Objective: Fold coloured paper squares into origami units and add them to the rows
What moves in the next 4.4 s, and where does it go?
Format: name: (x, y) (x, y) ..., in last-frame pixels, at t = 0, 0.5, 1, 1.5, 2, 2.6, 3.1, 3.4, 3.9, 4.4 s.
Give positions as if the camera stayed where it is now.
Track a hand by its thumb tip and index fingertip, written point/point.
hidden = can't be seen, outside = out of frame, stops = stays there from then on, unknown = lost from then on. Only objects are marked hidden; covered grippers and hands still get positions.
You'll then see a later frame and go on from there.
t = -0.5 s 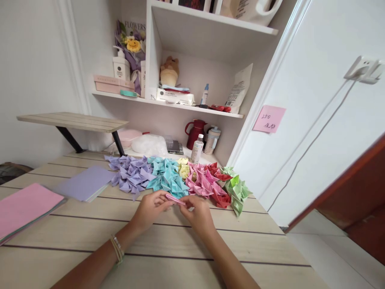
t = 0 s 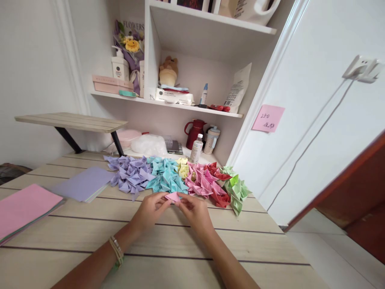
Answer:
pink origami paper: (173, 197) (171, 200) (173, 199) (170, 210) (170, 209) (169, 203) (172, 200) (172, 201) (174, 200) (174, 203)
left hand: (172, 203)/(174, 197) (170, 205)/(175, 200) (170, 203)/(173, 198) (174, 204)/(174, 210) (173, 203)/(174, 209) (169, 195)/(167, 197) (167, 193)/(168, 192) (170, 199)/(174, 202) (170, 204)/(175, 201) (173, 206)/(173, 206)
right hand: (177, 203)/(175, 195) (176, 207)/(171, 196) (179, 200)/(175, 195) (176, 207)/(173, 205) (176, 210)/(175, 210) (175, 205)/(173, 207) (174, 208)/(173, 202) (179, 208)/(174, 204) (179, 206)/(179, 202) (176, 207)/(178, 199)

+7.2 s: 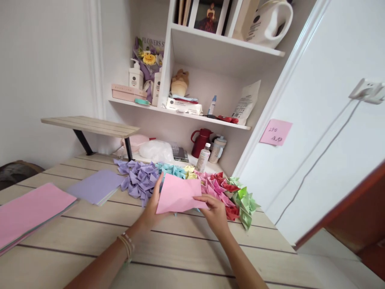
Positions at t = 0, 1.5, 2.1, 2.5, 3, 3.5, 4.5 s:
pink origami paper: (179, 194) (185, 190) (186, 202) (188, 193) (191, 205) (191, 208) (190, 208)
left hand: (175, 200)/(172, 183) (183, 207)/(179, 189) (176, 203)/(178, 193) (180, 204)/(179, 195) (181, 204)/(180, 203) (182, 205)/(181, 203) (182, 207)/(179, 206)
right hand: (197, 206)/(194, 201) (193, 204)/(199, 208) (191, 213)/(192, 191) (195, 203)/(195, 204) (193, 205)/(195, 199) (189, 212)/(187, 197) (193, 203)/(190, 205)

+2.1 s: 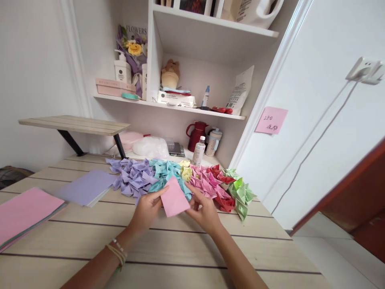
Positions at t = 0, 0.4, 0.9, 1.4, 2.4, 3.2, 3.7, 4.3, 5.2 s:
pink origami paper: (174, 198) (175, 189) (179, 202) (179, 204) (178, 205) (174, 198) (176, 204) (175, 204) (175, 200)
left hand: (168, 199)/(169, 189) (171, 200)/(171, 191) (172, 200)/(172, 199) (173, 201)/(173, 199) (173, 203)/(171, 202) (172, 201)/(173, 197) (174, 207)/(174, 195) (172, 200)/(171, 201) (172, 205)/(175, 197)
right hand: (183, 208)/(184, 186) (186, 198)/(186, 199) (184, 201)/(187, 194) (180, 208)/(179, 193) (185, 199)/(182, 200) (181, 205)/(176, 196) (185, 204)/(179, 195) (183, 199)/(183, 204) (178, 206)/(181, 191)

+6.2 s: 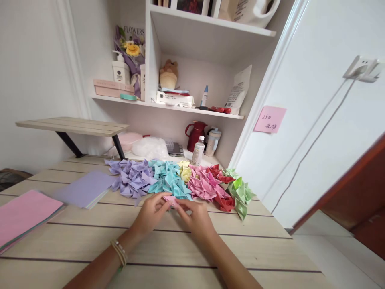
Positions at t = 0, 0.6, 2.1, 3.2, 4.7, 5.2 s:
pink origami paper: (23, 214) (23, 214) (23, 214) (23, 214) outside outside
left hand: (172, 203)/(174, 195) (172, 204)/(173, 204) (173, 204)/(173, 199) (173, 206)/(170, 205) (180, 224)/(178, 204) (180, 224)/(179, 206)
right hand: (178, 207)/(174, 202) (178, 209)/(175, 192) (179, 204)/(178, 197) (176, 211)/(173, 208) (10, 228)/(13, 215) (60, 207)/(60, 209)

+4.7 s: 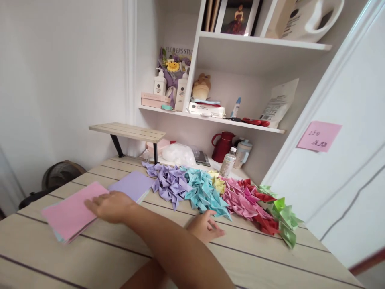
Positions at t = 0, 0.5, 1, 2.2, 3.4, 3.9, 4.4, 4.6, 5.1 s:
pink origami paper: (75, 210) (106, 211) (227, 212) (226, 204) (238, 209) (235, 205) (239, 215) (241, 215) (241, 222)
right hand: (95, 210)/(95, 200) (127, 199)/(125, 201) (243, 213)/(238, 208) (229, 231)/(221, 209) (234, 225)/(228, 207) (236, 213)/(235, 210) (237, 216)/(230, 206) (238, 214)/(232, 211) (232, 223)/(225, 208)

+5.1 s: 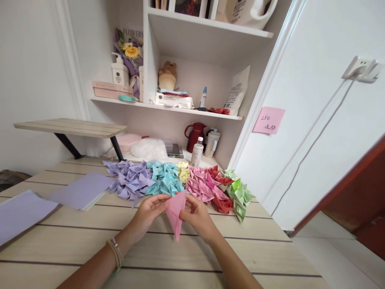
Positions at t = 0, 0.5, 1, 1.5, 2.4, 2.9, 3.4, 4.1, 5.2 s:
pink origami paper: (176, 212) (176, 221) (178, 226) (170, 222) (176, 211) (172, 204) (167, 201) (170, 204) (173, 208)
left hand: (170, 204)/(171, 198) (170, 205)/(175, 208) (172, 211)/(173, 213) (169, 206)/(166, 203) (170, 208)/(170, 201) (171, 208)/(171, 200) (168, 202)/(169, 197) (169, 205)/(170, 195) (169, 209)/(170, 209)
right hand: (177, 213)/(174, 199) (181, 216)/(169, 206) (184, 219)/(174, 215) (177, 221)/(173, 214) (182, 201)/(184, 203) (181, 206)/(177, 201) (174, 210)/(171, 204) (174, 211)/(171, 199) (182, 206)/(180, 207)

